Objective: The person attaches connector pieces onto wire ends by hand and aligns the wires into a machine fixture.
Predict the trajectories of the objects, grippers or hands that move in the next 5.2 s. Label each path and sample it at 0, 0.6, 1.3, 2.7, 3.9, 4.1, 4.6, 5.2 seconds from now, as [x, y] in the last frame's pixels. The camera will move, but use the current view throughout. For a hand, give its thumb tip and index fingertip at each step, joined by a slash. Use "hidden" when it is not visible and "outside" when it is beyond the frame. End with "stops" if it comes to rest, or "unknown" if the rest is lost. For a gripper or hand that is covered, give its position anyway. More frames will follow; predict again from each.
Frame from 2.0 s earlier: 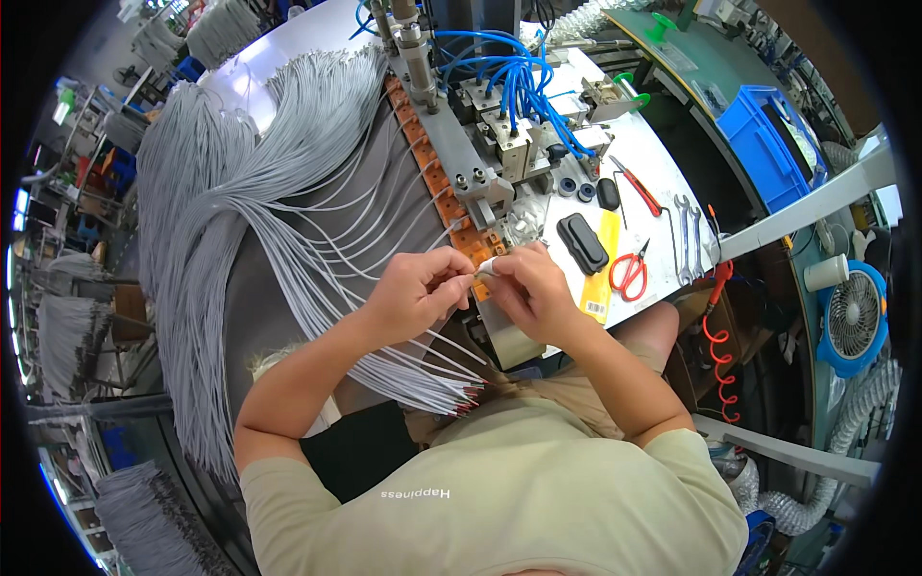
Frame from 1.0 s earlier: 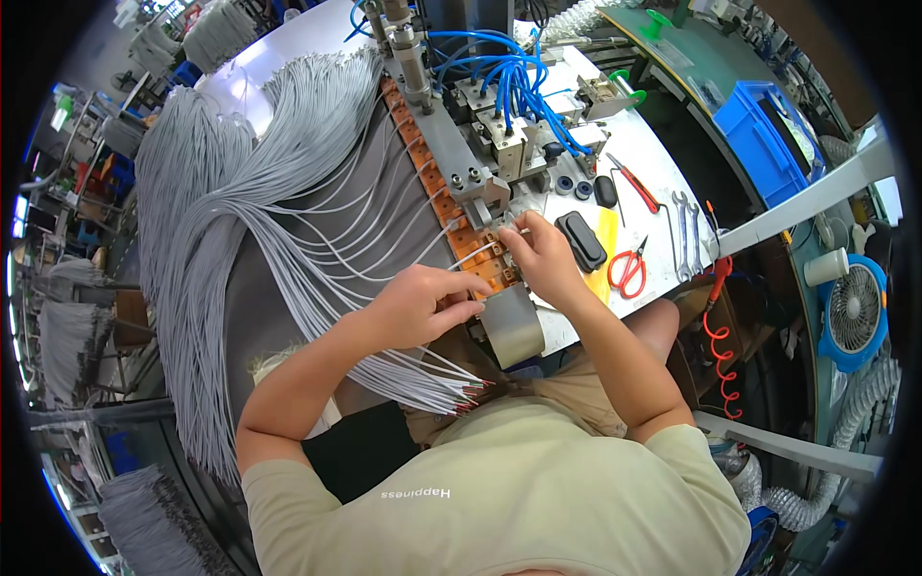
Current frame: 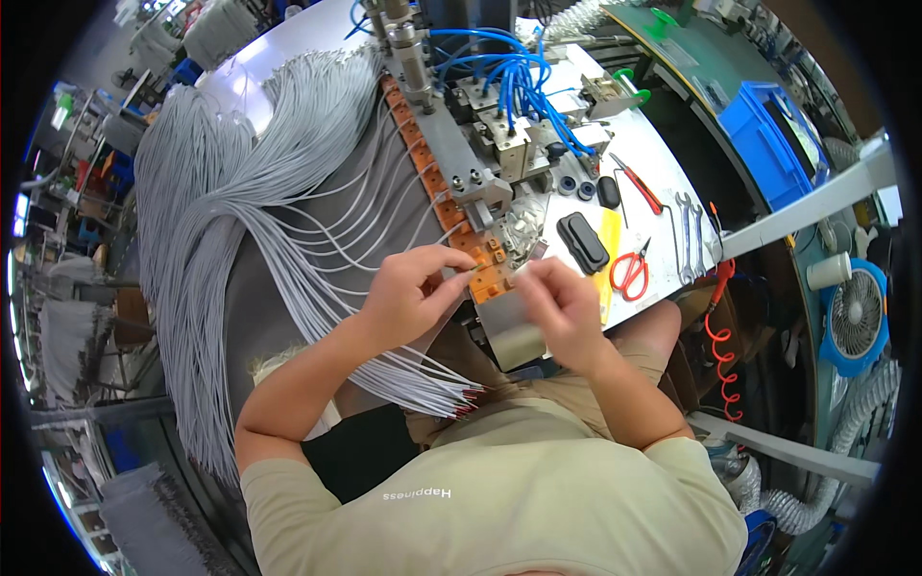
gray cable: [455, 275] [455, 277] [463, 289] [464, 277] [464, 250] [462, 262] [426, 222] hidden
gray cable: hidden hidden hidden hidden hidden [471, 374] [458, 279] [459, 278]
small white connector: [517, 272] [480, 268] [482, 275] [487, 264] [511, 236] [499, 241] hidden hidden
small white connector: hidden hidden hidden hidden hidden hidden [525, 229] [483, 268]
left hand: [460, 279]/[465, 267] [464, 282]/[466, 265] [469, 290]/[470, 286] [468, 280]/[474, 269] [474, 317]/[473, 304] [471, 374]/[470, 362] [468, 287]/[474, 273] [466, 283]/[468, 277]
right hand: [526, 269]/[525, 276] [481, 281]/[484, 271] [486, 288]/[495, 278] [488, 282]/[493, 269] [509, 229]/[519, 238] [502, 229]/[513, 241] [524, 237]/[529, 249] [486, 284]/[489, 273]

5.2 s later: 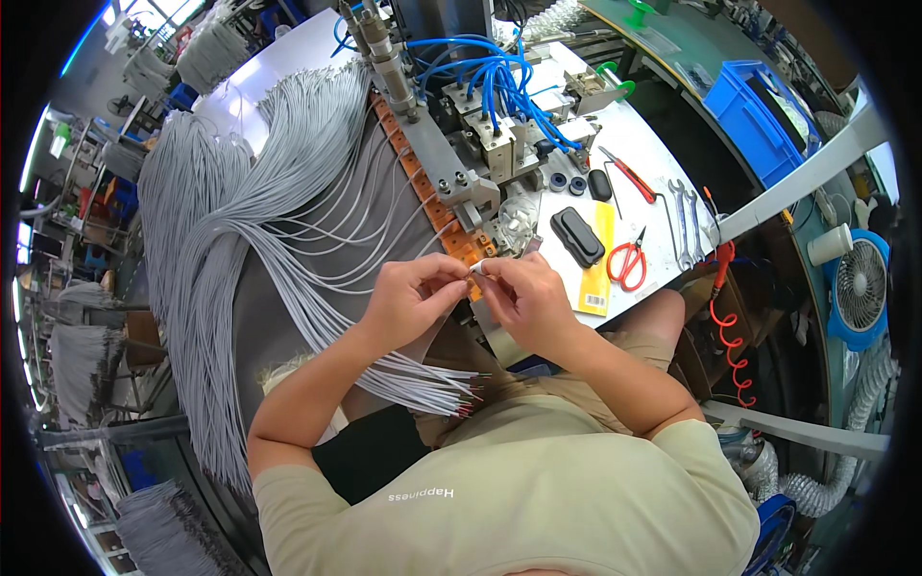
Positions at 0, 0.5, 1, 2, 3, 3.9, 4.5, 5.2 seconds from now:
gray cable: [455, 279] [457, 288] [454, 264] [436, 238] [436, 238] hidden hidden hidden
gray cable: hidden hidden [464, 377] [459, 279] [461, 289] [456, 264] [435, 237] [435, 237]
gray cable: hidden hidden hidden hidden hidden [471, 334] [456, 276] [456, 279]
small white connector: [477, 268] [476, 280] [497, 240] hidden hidden hidden hidden hidden
small white connector: hidden hidden hidden [483, 268] [482, 284] [497, 241] hidden hidden
left hand: [461, 284]/[463, 277] [462, 290]/[468, 286] [471, 381]/[478, 366] [467, 286]/[469, 277] [466, 294]/[470, 285] [480, 336]/[486, 329] [463, 283]/[470, 271] [466, 285]/[466, 269]
right hand: [481, 283]/[483, 272] [480, 292]/[487, 278] [497, 235]/[507, 242] [484, 282]/[489, 271] [485, 292]/[494, 281] [494, 230]/[504, 241] [489, 278]/[496, 271] [479, 278]/[481, 271]

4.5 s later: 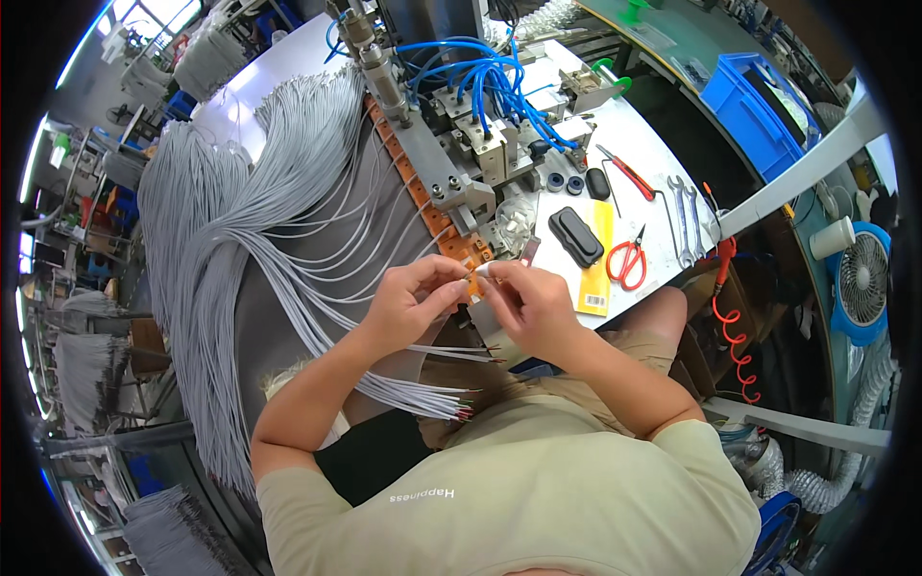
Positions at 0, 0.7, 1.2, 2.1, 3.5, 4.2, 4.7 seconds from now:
gray cable: [454, 281] [454, 283] [452, 281] [457, 269] [431, 243] [431, 243] hidden
small white connector: hidden hidden hidden hidden [474, 272] [476, 282] [493, 244]
left hand: [461, 287]/[468, 275] [464, 289]/[464, 274] [462, 287]/[463, 270] [460, 284]/[460, 278] [460, 287]/[462, 275] [463, 298]/[464, 296] [469, 377]/[473, 368]
right hand: [487, 282]/[493, 275] [477, 283]/[478, 275] [476, 283]/[477, 275] [474, 266]/[488, 260] [479, 288]/[481, 277] [478, 295]/[486, 282] [491, 238]/[501, 244]

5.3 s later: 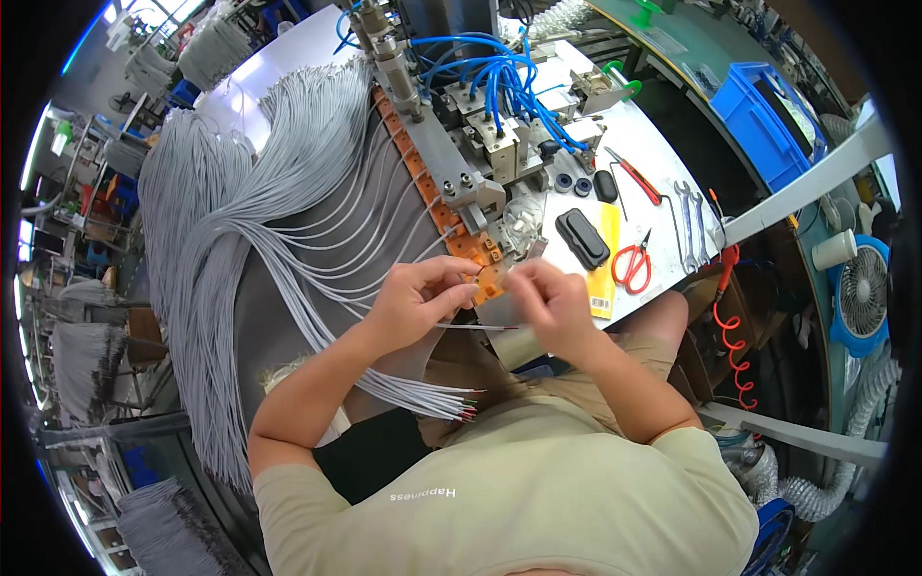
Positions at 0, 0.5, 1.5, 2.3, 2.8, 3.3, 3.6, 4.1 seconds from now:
gray cable: [461, 282] [458, 282] [437, 300] [474, 256] [438, 241] [438, 241] [438, 241] hidden
gray cable: [468, 327] [468, 327] [449, 346] [451, 283] [459, 280] [460, 283] [460, 286] [459, 268]
small white connector: [504, 275] [482, 271] hidden [501, 242] hidden hidden hidden hidden
small white connector: hidden hidden hidden hidden [483, 268] [483, 269] [481, 276] [500, 243]
left hand: [469, 293]/[475, 280] [467, 290]/[471, 278] [454, 322]/[459, 308] [465, 285]/[467, 271] [464, 282]/[470, 271] [464, 287]/[465, 276] [462, 288]/[467, 284] [461, 380]/[465, 369]
right hand: [510, 279]/[513, 280] [487, 287]/[491, 276] [488, 336]/[499, 327] [501, 231]/[507, 241] [484, 284]/[488, 272] [481, 288]/[485, 274] [484, 291]/[492, 280] [502, 238]/[512, 245]

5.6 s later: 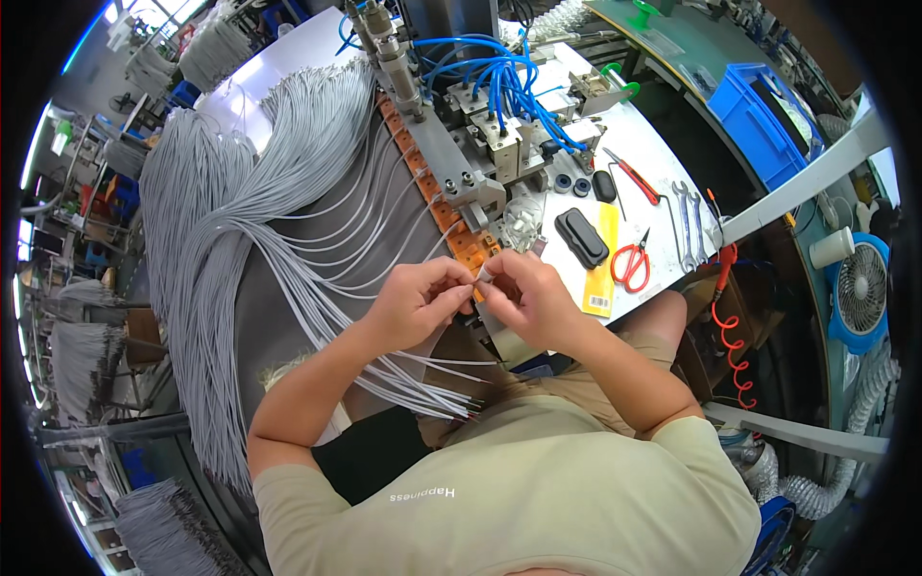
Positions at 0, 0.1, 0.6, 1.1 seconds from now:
gray cable: [461, 287] [461, 287] [457, 261] [466, 257]
gray cable: [458, 361] [458, 361] [468, 359] [462, 288]
small white connector: [484, 274] [480, 280] [499, 240] [501, 239]
left hand: [466, 289]/[469, 284] [466, 290]/[470, 289] [474, 363]/[473, 355] [472, 303]/[477, 282]
right hand: [483, 289]/[489, 274] [482, 287]/[488, 273] [500, 235]/[509, 244] [501, 233]/[508, 241]

